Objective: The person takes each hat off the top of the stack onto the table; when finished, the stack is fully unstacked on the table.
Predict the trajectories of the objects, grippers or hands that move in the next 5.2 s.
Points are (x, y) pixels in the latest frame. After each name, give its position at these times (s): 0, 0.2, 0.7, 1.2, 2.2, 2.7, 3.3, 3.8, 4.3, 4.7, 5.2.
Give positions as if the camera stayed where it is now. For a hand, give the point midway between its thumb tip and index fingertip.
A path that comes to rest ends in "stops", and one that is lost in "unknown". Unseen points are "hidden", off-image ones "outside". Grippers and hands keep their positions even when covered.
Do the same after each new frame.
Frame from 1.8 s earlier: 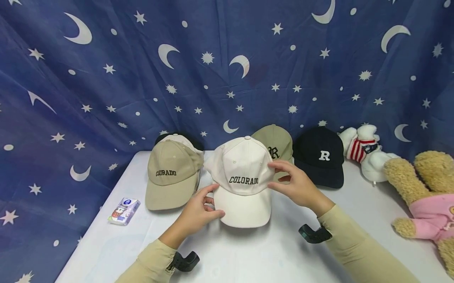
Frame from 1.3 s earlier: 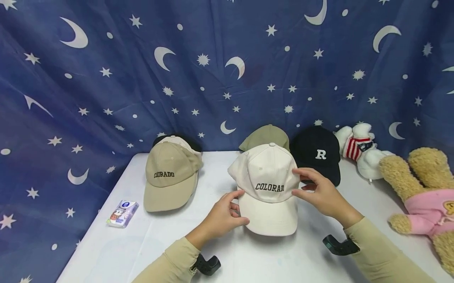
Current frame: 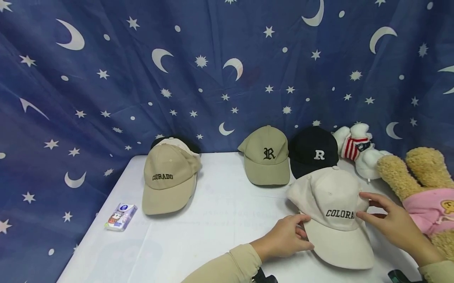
white Colorado cap: (335, 215) (342, 218) (355, 221) (371, 229) (361, 220) (359, 216) (350, 219) stops
left hand: (311, 233) (320, 236) (336, 244) (354, 258) (343, 245) (342, 241) (334, 239) (306, 222) (273, 214) (240, 207) (199, 199)
right hand: (357, 202) (363, 205) (380, 208) (400, 218) (385, 209) (386, 208) (394, 199) (369, 186) (330, 177) (292, 180) (253, 183)

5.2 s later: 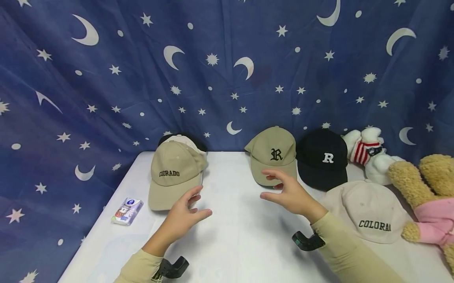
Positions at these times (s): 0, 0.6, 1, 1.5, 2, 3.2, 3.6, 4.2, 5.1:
khaki Colorado cap: (175, 175) (175, 175) (175, 175) (175, 175) (175, 175) (180, 185) (185, 183) (211, 183) (249, 195)
left hand: (205, 197) (164, 196) (157, 202) (155, 200) (155, 199) (160, 206) (164, 204) (187, 209) (226, 217)
right hand: (260, 183) (228, 183) (216, 182) (209, 177) (206, 175) (196, 178) (202, 176) (228, 174) (269, 183)

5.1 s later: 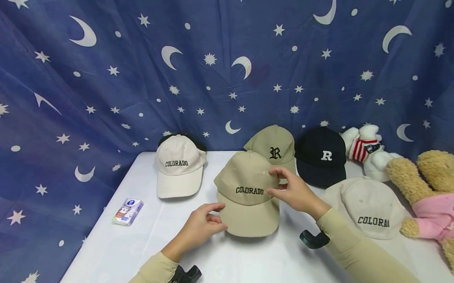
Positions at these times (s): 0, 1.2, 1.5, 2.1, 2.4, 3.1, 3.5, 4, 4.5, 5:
khaki Colorado cap: (248, 193) (289, 216) (292, 218) (298, 217) (301, 217) (303, 215) (303, 203) stops
left hand: (226, 216) (264, 235) (268, 236) (274, 233) (276, 231) (278, 229) (265, 220) (237, 204) (211, 196) (184, 188)
right hand: (268, 182) (307, 200) (311, 202) (317, 203) (320, 202) (323, 199) (325, 192) (313, 183) (282, 178) (244, 176)

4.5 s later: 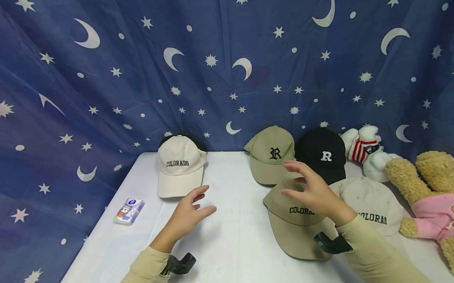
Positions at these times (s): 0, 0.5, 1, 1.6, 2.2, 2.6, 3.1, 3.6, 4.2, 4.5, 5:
left hand: (212, 196) (185, 188) (169, 186) (162, 179) stops
right hand: (282, 177) (244, 176) (224, 173) (205, 167) (198, 162) (195, 161) (191, 159) (188, 156) (187, 155) (186, 156) (195, 155)

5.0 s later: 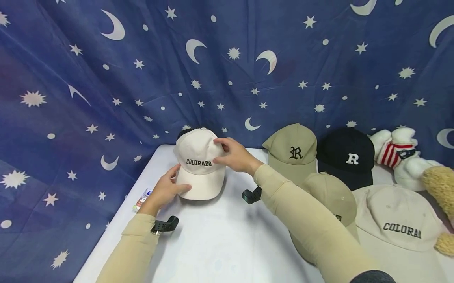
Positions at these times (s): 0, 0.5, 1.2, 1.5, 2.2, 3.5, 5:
white Colorado cap: (200, 164) (213, 169) (228, 177) (234, 182) (242, 192) (260, 216) (254, 215)
left hand: (184, 174) (195, 178) (208, 186) (214, 190) (219, 199) (238, 228) (234, 227)
right hand: (213, 151) (224, 152) (243, 157) (251, 162) (263, 175) (278, 194) (270, 192)

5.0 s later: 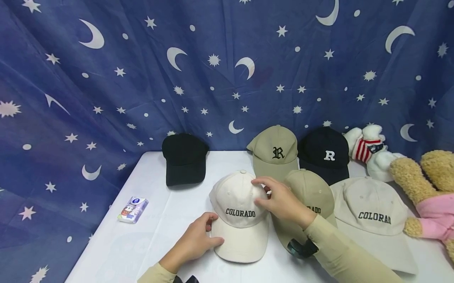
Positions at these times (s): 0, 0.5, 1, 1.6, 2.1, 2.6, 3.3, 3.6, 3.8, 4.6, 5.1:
left hand: (220, 227) (222, 226) (215, 220) (188, 193) (171, 173) (170, 166) (174, 170) (174, 172) stops
right hand: (254, 191) (256, 189) (257, 182) (241, 156) (209, 142) (192, 146) (193, 144) (193, 144) (195, 145) (196, 149) (198, 148)

